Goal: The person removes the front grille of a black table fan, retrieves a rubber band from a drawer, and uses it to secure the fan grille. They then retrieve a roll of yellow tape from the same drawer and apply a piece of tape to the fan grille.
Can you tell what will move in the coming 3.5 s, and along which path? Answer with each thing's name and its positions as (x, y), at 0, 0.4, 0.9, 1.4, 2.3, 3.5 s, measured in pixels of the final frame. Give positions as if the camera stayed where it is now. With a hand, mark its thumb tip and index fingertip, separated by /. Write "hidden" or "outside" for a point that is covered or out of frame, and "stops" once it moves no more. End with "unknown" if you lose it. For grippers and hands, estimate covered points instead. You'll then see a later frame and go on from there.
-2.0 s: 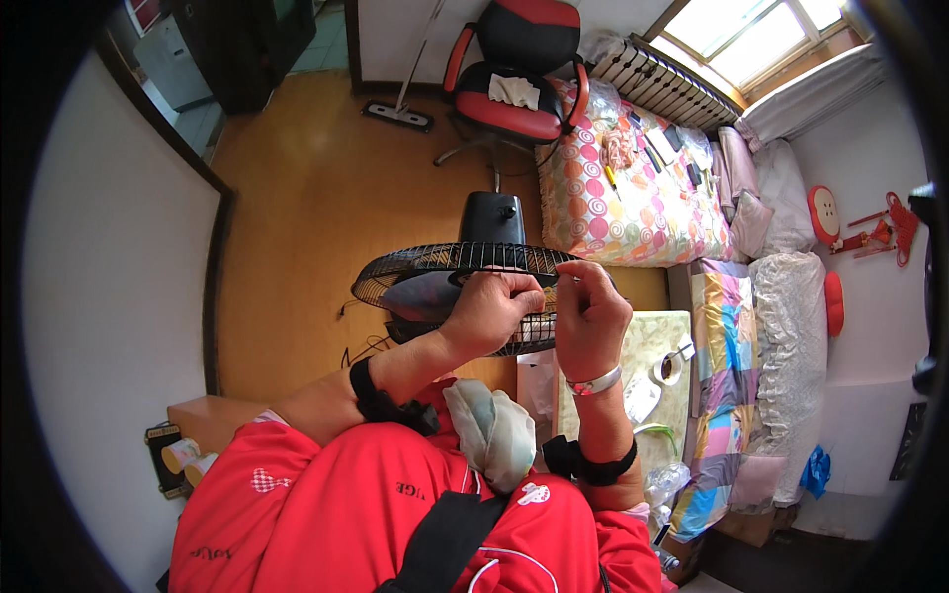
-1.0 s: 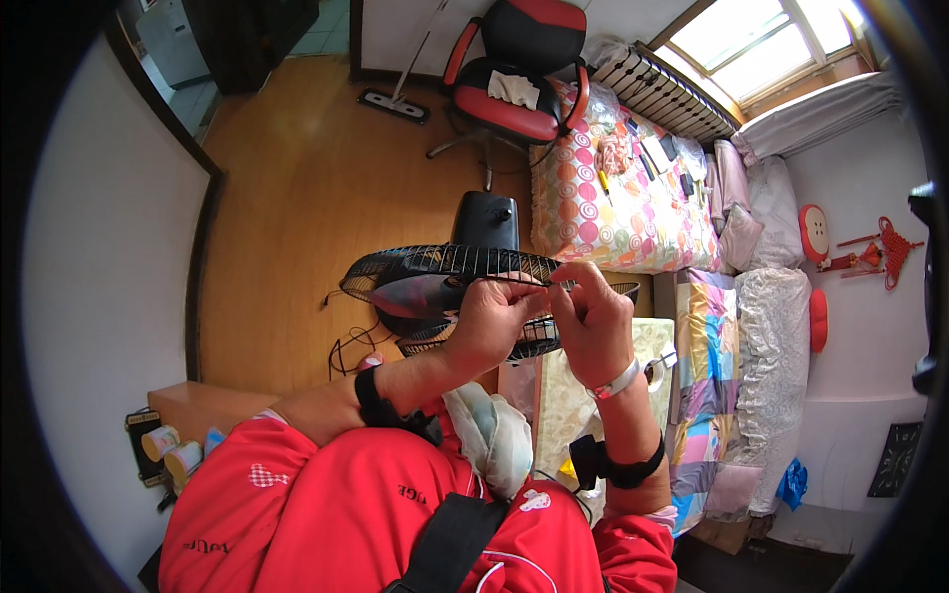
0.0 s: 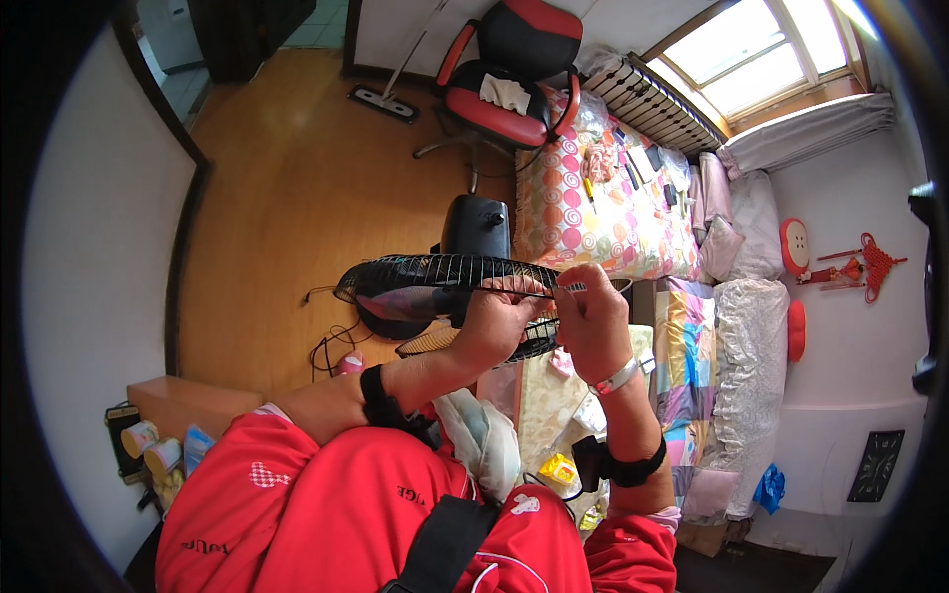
black wire front fan grille: (507, 338) (510, 337) (508, 335) (510, 333) (468, 333) (492, 329)
left hand: (547, 295)/(549, 294) (553, 286)/(554, 293) (550, 293)/(554, 293) (514, 347)/(524, 315) (509, 304)/(527, 286) (499, 301)/(510, 290)
right hand: (558, 290)/(564, 283) (561, 293)/(563, 280) (553, 279)/(555, 274) (573, 282)/(566, 295) (561, 297)/(558, 307) (579, 277)/(571, 289)

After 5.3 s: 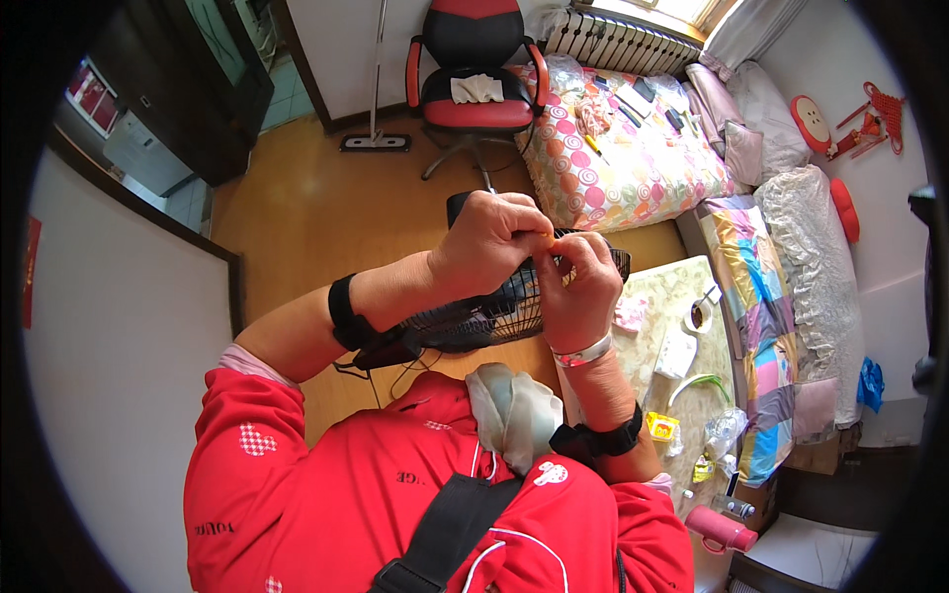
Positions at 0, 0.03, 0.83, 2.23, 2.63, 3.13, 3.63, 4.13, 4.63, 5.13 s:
black wire front fan grille: (497, 311) (496, 311) (488, 305) (484, 310) (483, 309) (491, 311) (491, 311) (485, 314) stops
left hand: (544, 243)/(547, 238) (544, 242)/(547, 238) (545, 224)/(537, 235) (548, 219)/(540, 211) (536, 241)/(529, 235) (534, 241)/(536, 243) (514, 265)/(516, 266) (523, 255)/(527, 251) (552, 249)/(563, 250) (540, 235)/(545, 234)
right hand: (542, 251)/(551, 248) (543, 250)/(552, 248) (559, 239)/(555, 243) (551, 231)/(539, 241) (554, 231)/(542, 227) (552, 232)/(543, 228) (557, 239)/(548, 234) (543, 261)/(544, 251) (552, 257)/(550, 253) (561, 251)/(556, 242)

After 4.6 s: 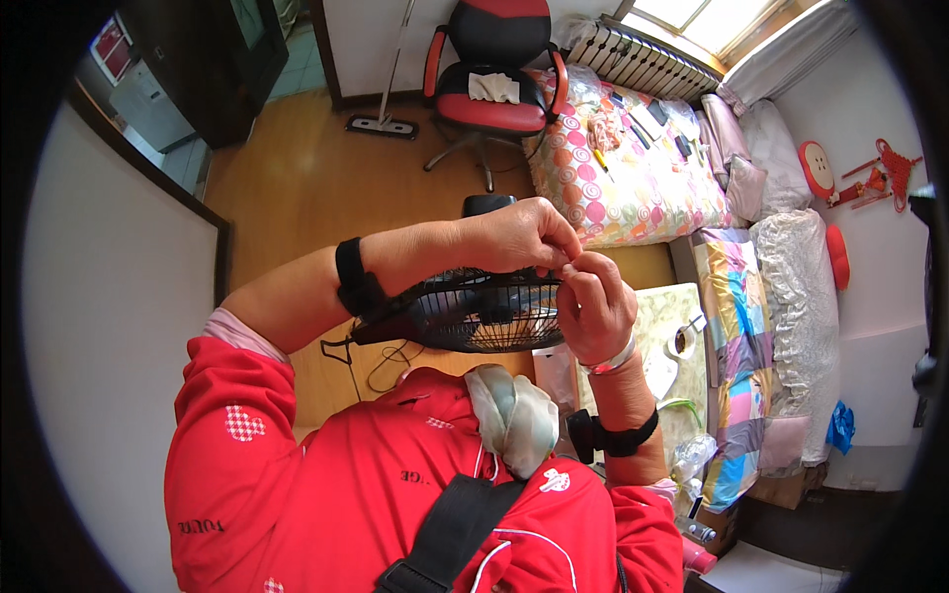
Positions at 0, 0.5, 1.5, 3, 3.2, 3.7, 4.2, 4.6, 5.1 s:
black wire front fan grille: (486, 314) (487, 319) (494, 319) (489, 323) (488, 329) (489, 324) (493, 329) (494, 333) (492, 322)
left hand: (567, 267)/(577, 269) (558, 251)/(562, 251) (552, 234)/(550, 249) (553, 252)/(553, 254) (571, 267)/(565, 267) (551, 272)/(577, 258) (551, 272)/(548, 264) (529, 285)/(522, 282) (558, 263)/(563, 259)
right hand: (568, 276)/(567, 272) (576, 270)/(575, 262) (576, 303)/(578, 297) (561, 266)/(569, 257) (550, 275)/(547, 268) (562, 276)/(557, 269) (569, 273)/(562, 265) (566, 277)/(567, 269) (574, 279)/(578, 280)

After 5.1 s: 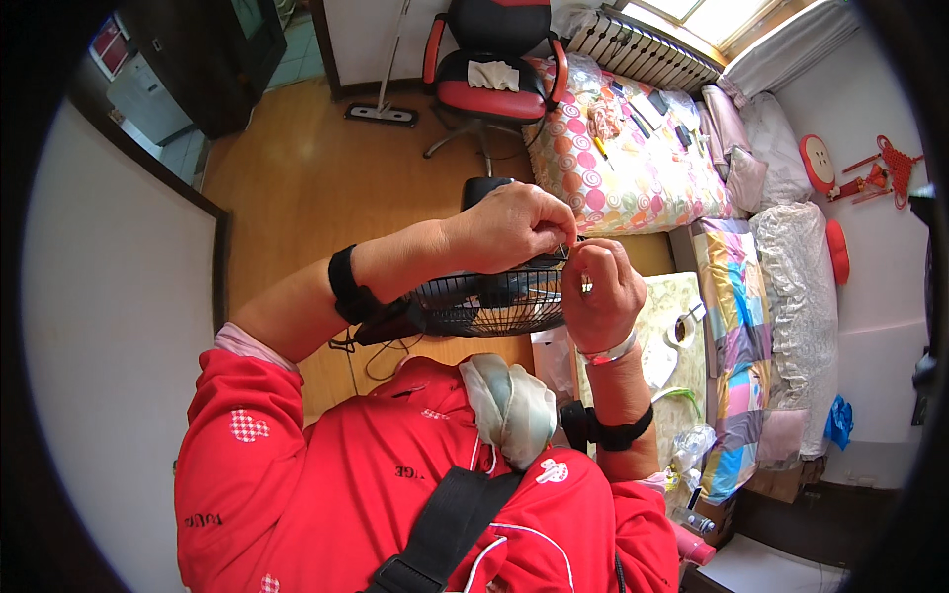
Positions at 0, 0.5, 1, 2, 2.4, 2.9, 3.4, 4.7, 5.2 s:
black wire front fan grille: (492, 302) (494, 303) (500, 302) (516, 301) (482, 294) (488, 298) (482, 297) (487, 286) (486, 286)
left hand: (560, 243)/(565, 238) (566, 246)/(563, 242) (532, 222)/(535, 218) (469, 297)/(470, 285) (487, 283)/(479, 287) (474, 259)/(474, 256) (469, 257)/(482, 245) (473, 245)/(495, 236) (475, 245)/(499, 236)
right hand: (576, 258)/(580, 259) (576, 258)/(581, 254) (565, 285)/(572, 284) (535, 321)/(525, 323) (518, 307)/(492, 299) (530, 312)/(503, 298) (512, 320)/(500, 316) (520, 299)/(495, 282) (519, 300)/(497, 285)

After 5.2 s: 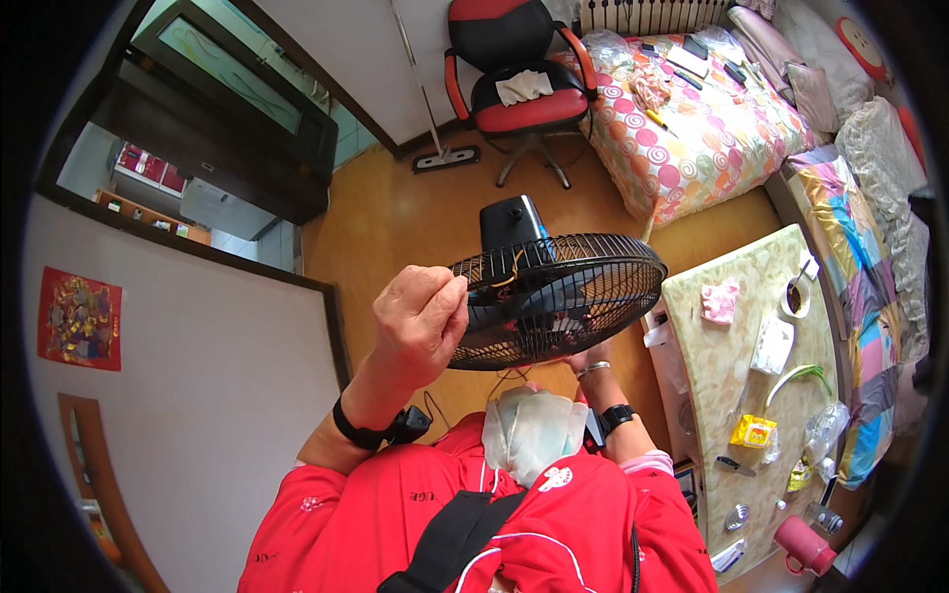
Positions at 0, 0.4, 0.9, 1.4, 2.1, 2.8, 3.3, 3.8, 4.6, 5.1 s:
left hand: (456, 292)/(466, 280) (462, 293)/(471, 278) (483, 287)/(486, 270) (480, 290)/(480, 279) (480, 291)/(483, 276) (480, 291)/(483, 275) (470, 279)/(473, 268) (469, 283)/(473, 270) (474, 287)/(477, 272) (481, 295)/(483, 277)

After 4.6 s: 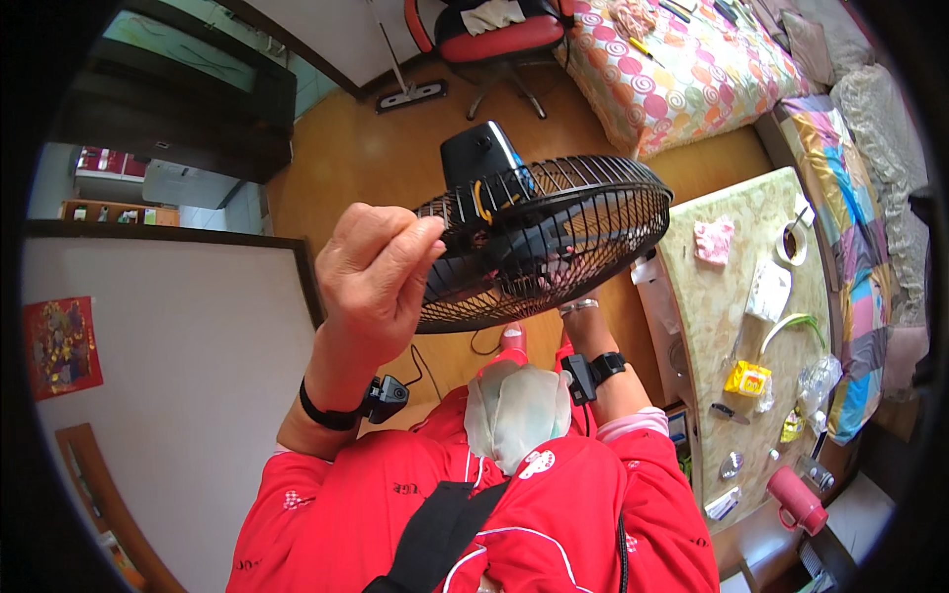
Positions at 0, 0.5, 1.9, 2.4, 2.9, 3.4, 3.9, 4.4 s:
left hand: (435, 239)/(435, 221) (444, 249)/(445, 227) (421, 240)/(418, 232) (416, 242)/(418, 233) (431, 241)/(431, 230) (481, 270)/(446, 234) (498, 299)/(452, 228) (500, 285)/(453, 220)

